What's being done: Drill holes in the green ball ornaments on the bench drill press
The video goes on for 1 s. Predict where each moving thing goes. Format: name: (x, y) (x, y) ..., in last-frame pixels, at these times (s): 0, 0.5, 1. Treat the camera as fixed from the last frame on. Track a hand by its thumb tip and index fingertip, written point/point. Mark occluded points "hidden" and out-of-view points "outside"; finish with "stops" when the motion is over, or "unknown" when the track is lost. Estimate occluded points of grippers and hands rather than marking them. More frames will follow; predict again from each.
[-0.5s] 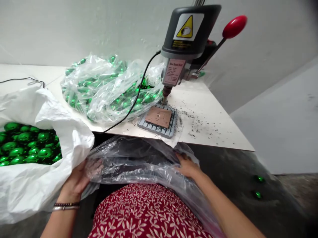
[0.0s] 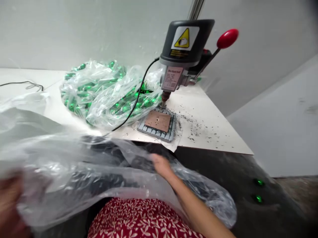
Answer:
empty clear plastic bag: (112, 178) (138, 174) (150, 173)
right hand: (149, 160)/(151, 158) (181, 160)/(182, 156) (178, 161)/(173, 162)

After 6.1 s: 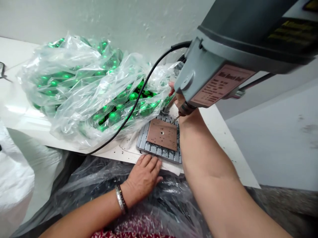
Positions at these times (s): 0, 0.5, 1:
empty clear plastic bag: (149, 205) (143, 200) (139, 206)
left hand: (163, 177)/(162, 162) (144, 183)/(149, 178) (119, 178)/(121, 161)

